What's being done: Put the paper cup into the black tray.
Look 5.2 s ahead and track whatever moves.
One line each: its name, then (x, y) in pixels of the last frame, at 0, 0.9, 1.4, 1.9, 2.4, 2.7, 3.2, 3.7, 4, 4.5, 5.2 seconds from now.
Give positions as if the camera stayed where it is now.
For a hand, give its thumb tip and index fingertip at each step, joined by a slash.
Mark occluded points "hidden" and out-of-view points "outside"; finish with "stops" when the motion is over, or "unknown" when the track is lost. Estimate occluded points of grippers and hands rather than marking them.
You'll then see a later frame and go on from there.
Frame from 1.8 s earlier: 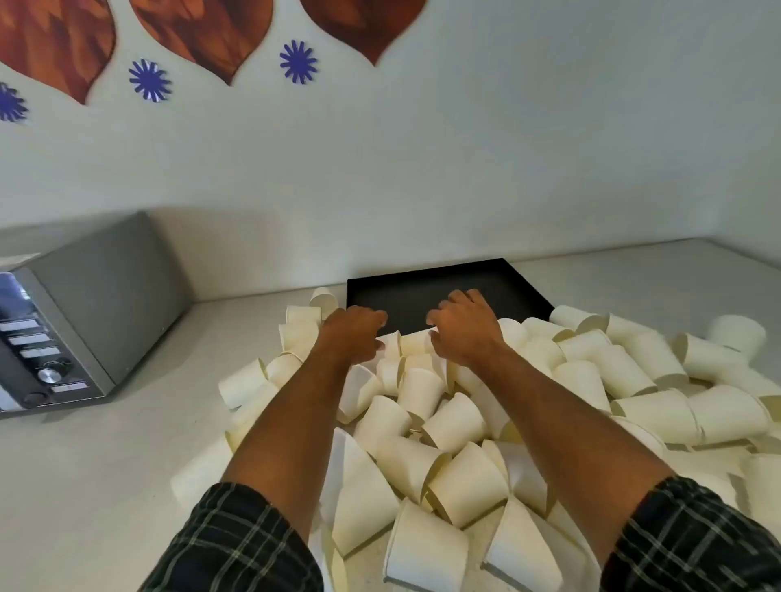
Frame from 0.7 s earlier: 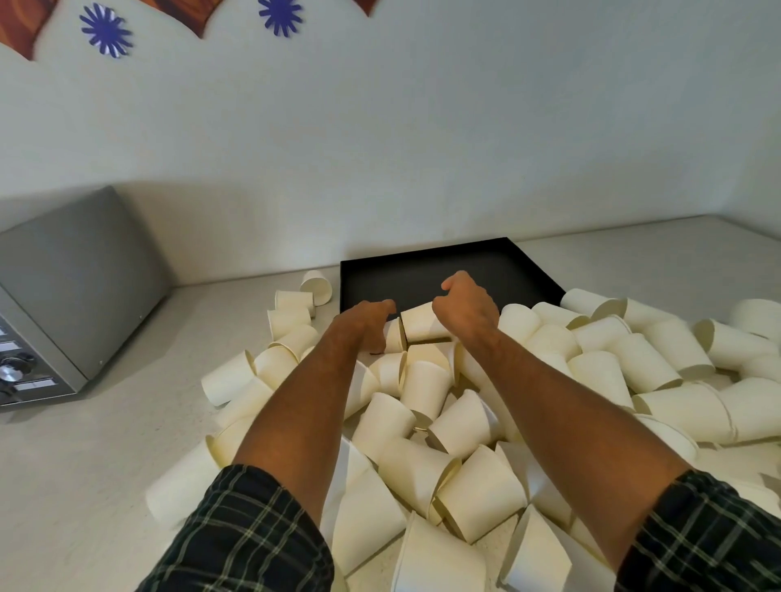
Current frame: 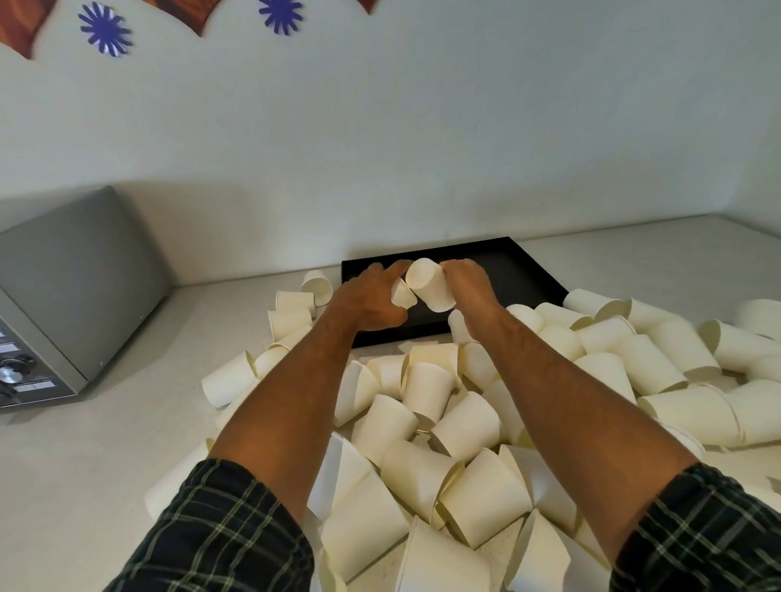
white paper cup: (403, 294) (368, 289) (376, 305) (370, 314) (368, 313) (361, 311) stops
white paper cup: (431, 284) (428, 284) (413, 299) (404, 305) (395, 306) stops
white paper cup: (460, 326) (460, 326) (460, 326) (460, 326) (460, 326) (460, 326) (460, 326) (476, 319) (471, 282) (467, 286) (465, 287)
left hand: (405, 316)/(412, 262) (381, 309)/(359, 264) (385, 312)/(367, 283) (369, 308)/(367, 285) (364, 312)/(365, 286) (360, 310)/(361, 275) (449, 294)/(446, 280) (472, 305)/(458, 289) (478, 295)/(453, 266) (466, 289)/(447, 258) (461, 295)/(454, 263)
right hand: (444, 264)/(442, 268) (408, 284)/(440, 258) (411, 302)/(413, 272) (419, 311)/(415, 285) (412, 313)/(405, 289) (405, 317)/(398, 282) (453, 297)/(471, 278) (476, 299)/(468, 301) (483, 265)/(482, 271) (506, 297)/(519, 288) (506, 296)/(500, 289)

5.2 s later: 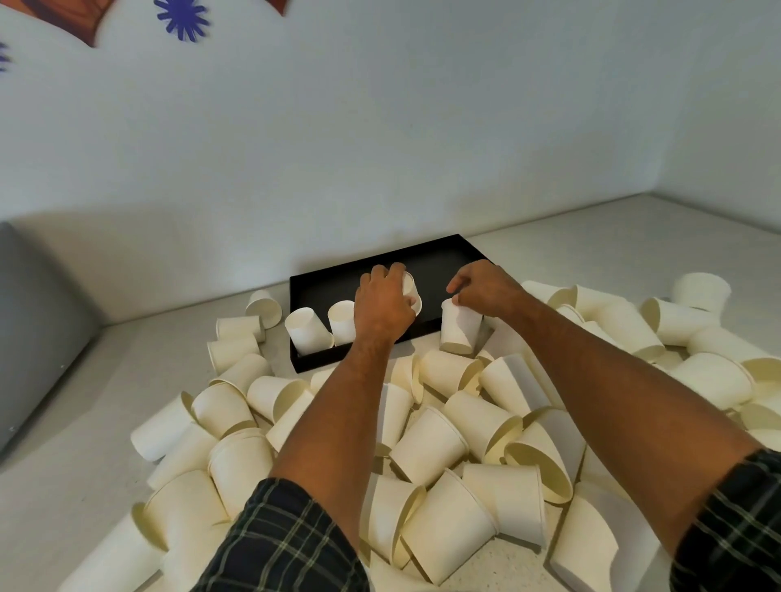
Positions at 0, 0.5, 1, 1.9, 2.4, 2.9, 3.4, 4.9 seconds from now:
white paper cup: (410, 295) (407, 307) (405, 318) (407, 307) (397, 314) (386, 308) stops
white paper cup: (460, 326) (446, 281) (431, 266) (428, 299) (419, 304) (433, 298) stops
left hand: (411, 302)/(401, 269) (427, 310)/(411, 268) (438, 278)/(421, 245) (404, 312)/(408, 282) (387, 313)/(390, 291) (388, 280)/(389, 263) (476, 299)/(475, 279) (484, 295)/(475, 271)
right hand: (456, 297)/(450, 291) (473, 273)/(468, 252) (440, 257)/(445, 257) (435, 300)/(430, 267) (426, 302)/(419, 276) (458, 290)/(459, 264) (492, 306)/(509, 282) (517, 287)/(503, 275)

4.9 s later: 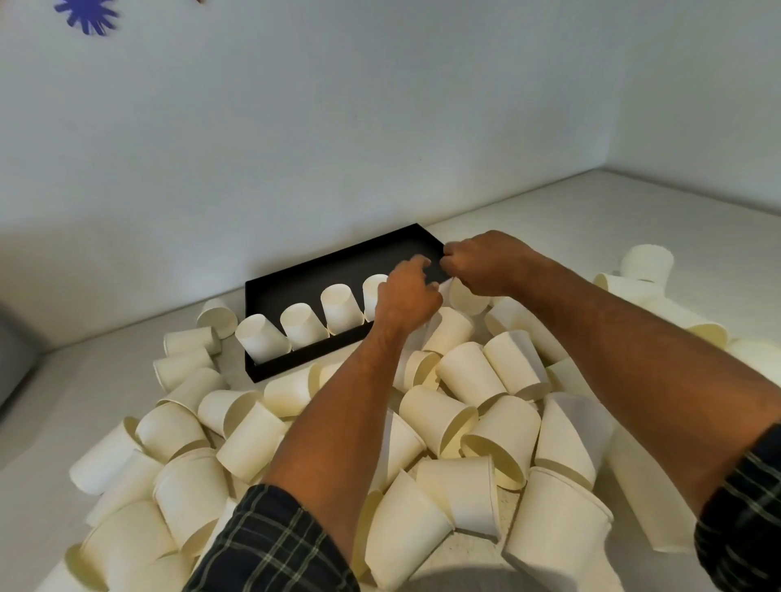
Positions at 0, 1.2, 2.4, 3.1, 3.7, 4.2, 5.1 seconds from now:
white paper cup: (465, 297) (423, 265) (428, 276) (426, 277) (410, 279) stops
white paper cup: hidden (475, 284) (445, 269) (448, 271) (453, 266) stops
white paper cup: (449, 331) (449, 331) (449, 331) (449, 331) (421, 339) (371, 285) (188, 333)
left hand: (438, 285)/(428, 261) (424, 263)/(410, 243) (427, 281)/(418, 267) (429, 265)/(424, 241) (420, 306)/(405, 288) (394, 281)/(376, 262) (239, 316)/(213, 291)
right hand: (469, 274)/(455, 263) (476, 293)/(489, 270) (463, 268)/(451, 240) (456, 274)/(442, 239) (422, 311)/(424, 296) (404, 258)/(400, 242) (388, 376)/(391, 341)

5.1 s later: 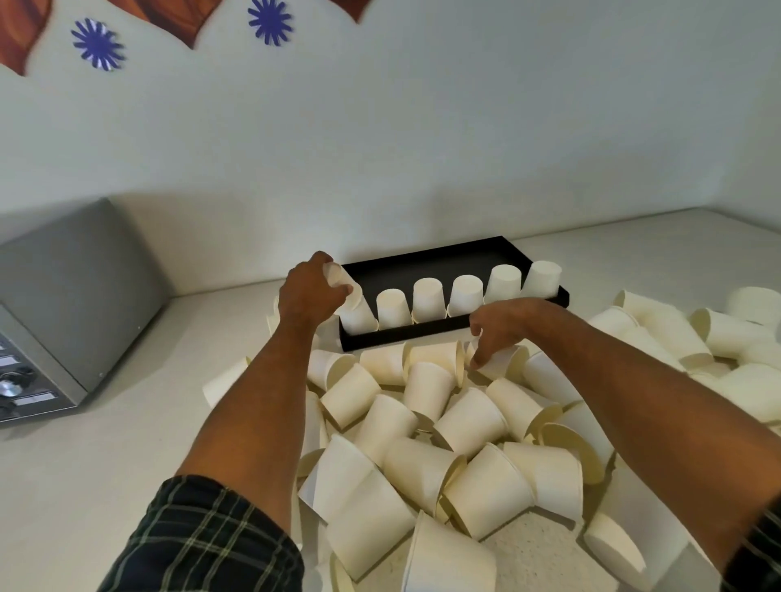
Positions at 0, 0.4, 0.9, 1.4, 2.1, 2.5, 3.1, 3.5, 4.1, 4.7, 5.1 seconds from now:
white paper cup: (343, 287) (353, 304) (360, 312) (360, 313) hidden hidden (358, 303) stops
white paper cup: (494, 360) (474, 312) (392, 282) (391, 302) (394, 301) (400, 304) stops
white paper cup: (384, 364) (384, 364) (384, 364) (384, 364) (384, 364) (384, 364) (384, 364) (390, 359) (428, 292) (437, 263) (437, 288)
white paper cup: (436, 358) (436, 358) (436, 358) (436, 358) (436, 358) (436, 358) (463, 352) (469, 344) (482, 273) (469, 288) (467, 287)
left hand: (351, 288)/(332, 264) (351, 298)/(339, 276) (360, 310)/(350, 299) (363, 308)/(351, 294) (390, 316)/(387, 274) (388, 304)/(391, 285) (408, 332)/(385, 325) (395, 370)/(392, 347) (425, 304)/(411, 288) (444, 270)/(426, 243) (445, 281)/(437, 255)
right hand: (472, 365)/(476, 337) (450, 313)/(446, 275) (389, 287)/(389, 253) (407, 295)/(393, 260) (419, 324)/(408, 316) (435, 355)/(429, 335) (474, 369)/(455, 331) (472, 362)/(460, 319) (481, 273)/(488, 240) (489, 297)/(477, 268) (484, 295)/(474, 275)

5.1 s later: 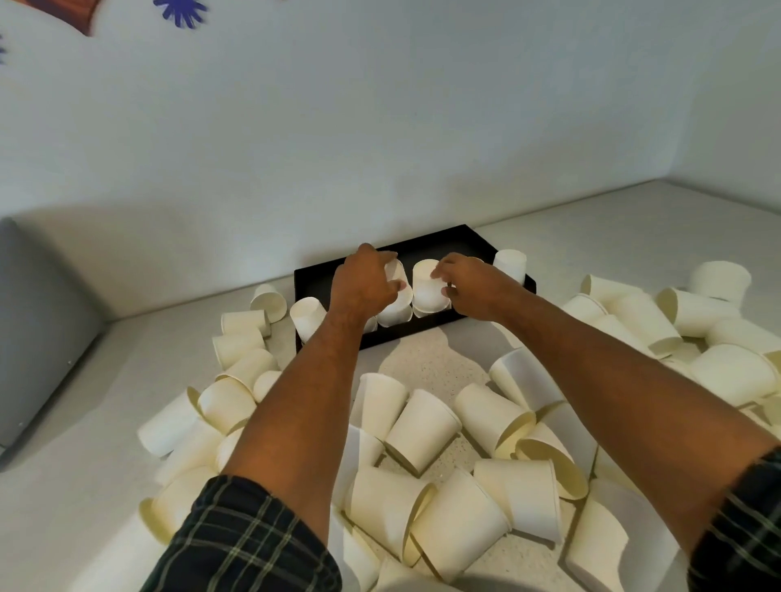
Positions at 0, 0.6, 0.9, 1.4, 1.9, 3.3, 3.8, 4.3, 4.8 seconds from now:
white paper cup: (377, 404) (377, 404) (377, 404) (364, 403) (381, 347) (478, 274) (467, 279) stops
white paper cup: (422, 431) (422, 431) (422, 431) (419, 407) (440, 345) (507, 266) stops
white paper cup: (309, 423) (309, 423) (309, 423) (309, 423) (309, 423) (309, 423) (309, 423) (309, 423) (327, 413)
left hand: (403, 282)/(394, 254) (401, 296)/(383, 292) (382, 350)/(359, 353) (384, 405)/(381, 371) (407, 342)/(403, 315) (460, 275)/(464, 260) (432, 286)/(416, 278) (347, 379)/(320, 350) (335, 394)/(324, 370)
right hand: (447, 293)/(435, 272) (409, 370)/(407, 350) (427, 434)/(396, 403) (441, 411)/(395, 383) (455, 360)/(422, 316) (526, 270)/(520, 254) (468, 290)/(461, 278) (483, 407)/(437, 359) (478, 426)/(431, 382)

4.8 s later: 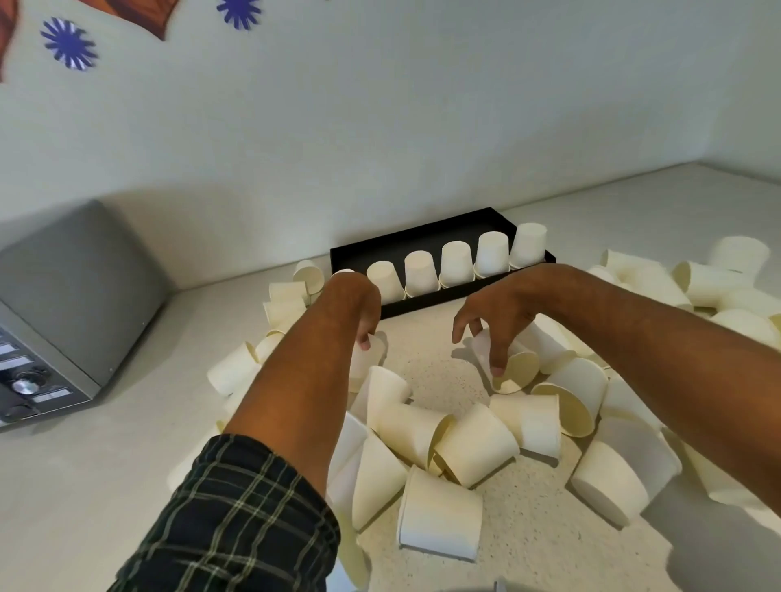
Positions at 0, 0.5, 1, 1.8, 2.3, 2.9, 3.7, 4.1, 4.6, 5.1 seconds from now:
white paper cup: (365, 358) (387, 344) (358, 276) (341, 278) (351, 289) (344, 287) stops
white paper cup: (505, 363) (454, 337) (444, 334) (373, 273) (372, 278) (380, 286) (380, 286) (380, 286) (380, 286) hidden
white paper cup: (328, 343) (328, 343) (328, 343) (328, 343) (328, 343) (326, 345) (351, 335) (401, 256) (419, 258) (420, 264)
white paper cup: (548, 343) (548, 343) (548, 343) (548, 343) (548, 343) (548, 343) (477, 337) (463, 280) (467, 233) (456, 261)
left hand: (370, 348)/(360, 329) (401, 336)/(404, 319) (371, 285)/(362, 251) (349, 281)/(329, 250) (350, 283)/(347, 273) (323, 347)/(330, 324) (361, 342)/(358, 308) (412, 273)/(392, 241) (422, 253)/(407, 222) (413, 250)/(411, 244)
right hand: (495, 373)/(454, 340) (433, 338)/(421, 299) (419, 337)/(409, 301) (381, 266)/(377, 250) (394, 286)/(377, 252) (448, 348)/(456, 304) (464, 357)/(452, 301) (454, 307)/(468, 256) (456, 249)/(478, 213) (463, 252)/(456, 239)

